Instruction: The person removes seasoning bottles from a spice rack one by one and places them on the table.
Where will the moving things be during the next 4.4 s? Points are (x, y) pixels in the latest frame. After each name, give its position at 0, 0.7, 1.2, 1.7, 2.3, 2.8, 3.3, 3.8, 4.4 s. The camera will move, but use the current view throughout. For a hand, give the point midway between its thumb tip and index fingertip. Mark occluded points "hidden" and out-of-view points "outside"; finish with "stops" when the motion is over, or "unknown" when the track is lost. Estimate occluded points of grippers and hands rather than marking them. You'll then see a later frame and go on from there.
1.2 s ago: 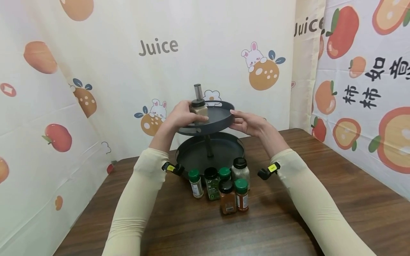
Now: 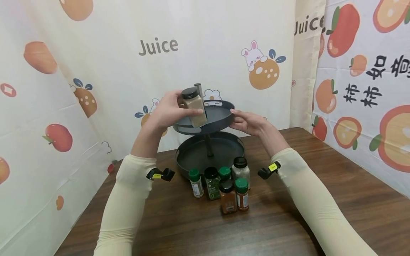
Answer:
beige seasoning bottle with black cap: (194, 107) (195, 131) (193, 143) (194, 153) (197, 167) (203, 185) (207, 193) (210, 197) (211, 199)
left hand: (199, 105) (201, 130) (198, 142) (200, 153) (202, 168) (208, 186) (211, 195) (213, 200) (215, 200)

